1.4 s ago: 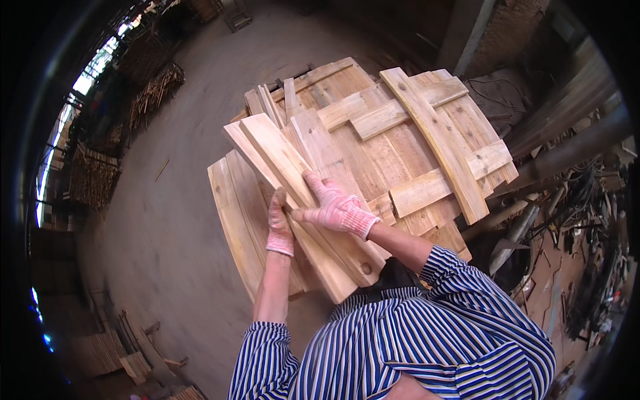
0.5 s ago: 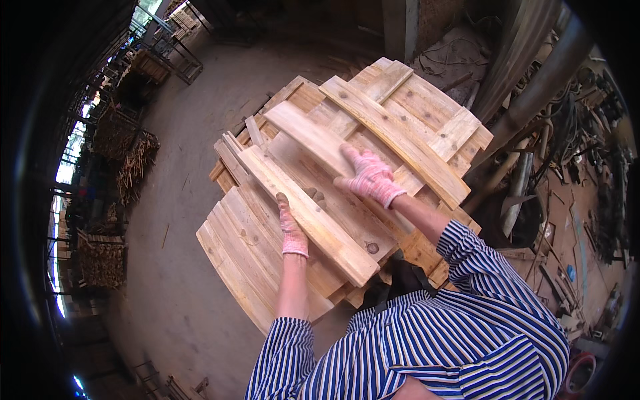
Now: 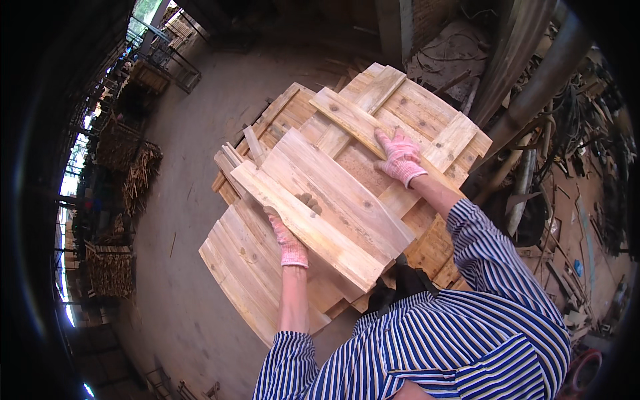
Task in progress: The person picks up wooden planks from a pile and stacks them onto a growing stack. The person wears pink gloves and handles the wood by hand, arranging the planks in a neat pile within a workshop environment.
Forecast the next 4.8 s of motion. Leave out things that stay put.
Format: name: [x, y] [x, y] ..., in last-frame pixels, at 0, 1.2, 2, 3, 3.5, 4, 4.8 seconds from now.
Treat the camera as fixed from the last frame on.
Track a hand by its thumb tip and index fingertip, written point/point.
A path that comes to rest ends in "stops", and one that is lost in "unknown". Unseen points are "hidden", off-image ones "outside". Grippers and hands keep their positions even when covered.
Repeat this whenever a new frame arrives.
bundle of pale wooden planks: [308, 226] [331, 202] [319, 227] [319, 227] [319, 227] [319, 227] hidden
long yellowish wooden plank: [388, 143] [415, 110] [250, 206] [252, 194] [256, 199] [249, 188] hidden
left hand: [264, 208]/[297, 196] [359, 196]/[334, 173] [288, 300]/[259, 301] [226, 275]/[224, 278] [242, 193]/[237, 192] [229, 198]/[225, 186] [467, 260]/[468, 235]
right hand: [377, 163]/[381, 133] [410, 126]/[417, 99] [255, 221]/[233, 212] [353, 157]/[366, 141] [355, 157]/[366, 137] [350, 159]/[359, 147] [457, 265]/[469, 264]

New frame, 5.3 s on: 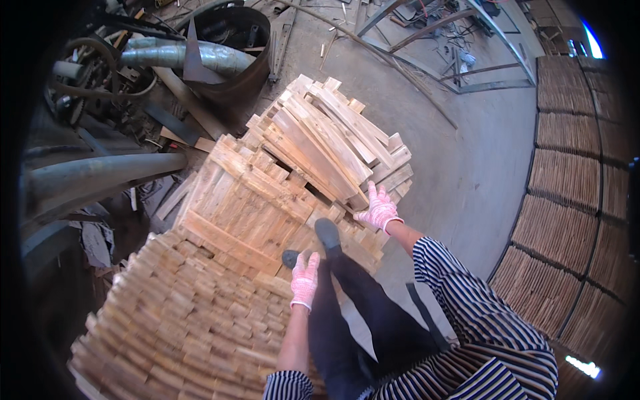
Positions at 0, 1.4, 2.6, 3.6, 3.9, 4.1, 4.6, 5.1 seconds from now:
bundle of tan wooden planks: [318, 150] [306, 160] [312, 281] hidden hidden hidden outside outside
left hand: [314, 253]/[307, 249] [305, 184]/[307, 182] [363, 321]/[319, 296] unknown
right hand: [354, 216]/[370, 179] [330, 181]/[331, 160] [360, 317]/[341, 273] unknown

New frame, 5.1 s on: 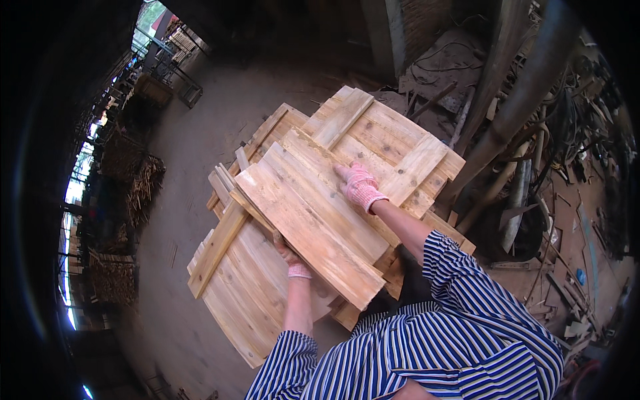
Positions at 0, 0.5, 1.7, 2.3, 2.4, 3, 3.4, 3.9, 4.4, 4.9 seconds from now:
bundle of tan wooden planks: [308, 235] [321, 212] [352, 131] [383, 149] stops
pale wooden plank: hidden hidden hidden hidden hidden hidden hidden [462, 305] [462, 319] [484, 301]
reddish-brown wooden plank: hidden hidden hidden hidden hidden hidden hidden [464, 296] [458, 313] [479, 298]
light tan wooden plank: hidden hidden hidden hidden hidden hidden hidden hidden [455, 311] [477, 294]
left hand: [274, 235]/[281, 220] [287, 205]/[304, 191] [356, 157]/[337, 142] [400, 167]/[371, 135] [379, 166]/[350, 138] [369, 145]/[352, 120] [451, 282]/[464, 261] [434, 311]/[428, 300] [435, 313]/[430, 304] [493, 306]/[473, 293]
right hand: [337, 187]/[337, 167] [337, 192]/[342, 162] [361, 141]/[362, 120] [447, 101]/[439, 95] [482, 137]/[477, 137] [425, 354]/[420, 357] [441, 328]/[444, 335] [453, 315]/[465, 319] [455, 318]/[457, 323] [456, 334]/[472, 329]

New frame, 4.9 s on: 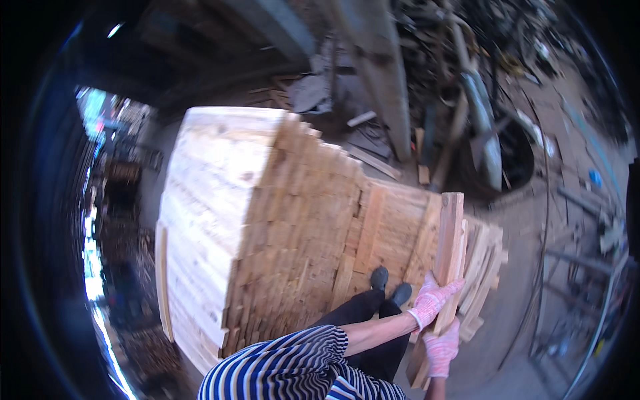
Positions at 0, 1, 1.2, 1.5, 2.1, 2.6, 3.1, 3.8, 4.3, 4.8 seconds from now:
long yellowish wooden plank: [163, 282] [163, 282] [163, 282] [163, 282] [163, 282] [171, 294] [173, 290] [173, 280] [168, 291] [167, 292]
pale wooden plank: [455, 275] [147, 221] [132, 268] [134, 262] [201, 214] [206, 210] [195, 194] [190, 203] [195, 188] [190, 186]
reddish-brown wooden plank: [447, 272] [141, 235] [127, 279] [125, 316] [210, 327] [215, 321] stops
light tan wooden plank: [440, 268] [105, 269] [100, 306] [110, 333] [195, 348] hidden hidden hidden hidden [198, 352]
left hand: [462, 282]/[437, 268] [139, 242]/[151, 225] [120, 275]/[127, 266] [127, 315]/[124, 310] [223, 330]/[206, 299] [185, 282]/[168, 274] [182, 278]/[169, 266] [185, 285]/[169, 267] [182, 287]/[170, 272] [185, 305]/[175, 304]
right hand: [425, 328]/[452, 315] [168, 275]/[169, 212] [137, 296]/[136, 251] [133, 282]/[136, 249] [213, 213]/[192, 200] [218, 209]/[197, 198] [206, 193]/[187, 191] [193, 199]/[181, 203] [199, 180]/[185, 184] [205, 288]/[183, 277]

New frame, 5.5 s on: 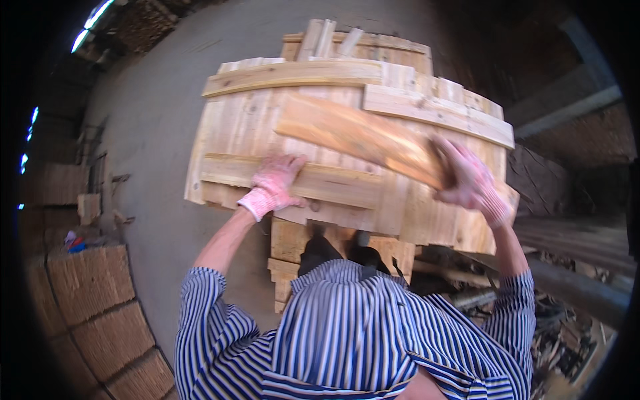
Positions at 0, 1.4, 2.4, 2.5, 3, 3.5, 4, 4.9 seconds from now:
reddish-brown wooden plank: [385, 145] [430, 209] stops
light tan wooden plank: [292, 181] [283, 144] hidden hidden hidden hidden hidden hidden
bundle of pale planks with a dark knot: hidden hidden [362, 338] [362, 338] [362, 338] [355, 321] stops
left hand: [302, 204]/[296, 154] [266, 168]/[271, 128] [345, 267]/[367, 263] [354, 268]/[373, 264] [354, 301]/[365, 294] [326, 313]/[331, 303] [328, 317]/[335, 311] [336, 302]/[343, 298]
right hand: [438, 193]/[435, 139] [438, 256]/[461, 253] [291, 321]/[289, 325] [291, 322]/[289, 325] [312, 323]/[315, 328] [336, 319]/[336, 327] [334, 321]/[339, 330] [341, 323]/[343, 331]

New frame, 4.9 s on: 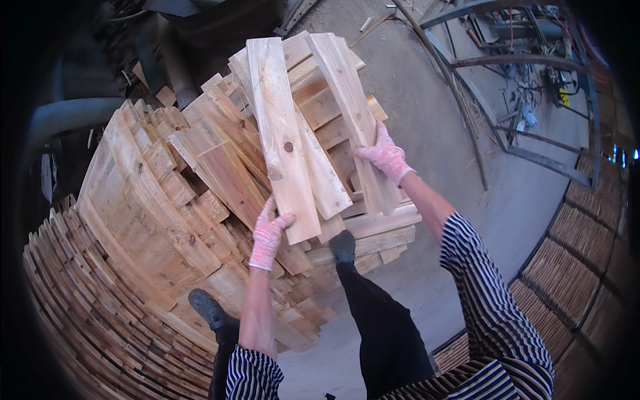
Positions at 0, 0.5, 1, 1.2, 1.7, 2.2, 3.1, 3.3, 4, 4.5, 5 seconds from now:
bundle of pale planks with a dark knot: [310, 140] [286, 147] [303, 183] [305, 301] outside [176, 394] hidden hidden hidden hidden hidden
left hand: [294, 216]/[280, 193] [304, 189]/[297, 185] [317, 217]/[323, 204] [336, 338]/[325, 298] outside [164, 372]/[179, 354] unknown
right hand: [350, 152]/[376, 123] [333, 153]/[323, 156] [351, 183]/[340, 189] [384, 302]/[361, 278] outside [160, 340]/[178, 337] unknown

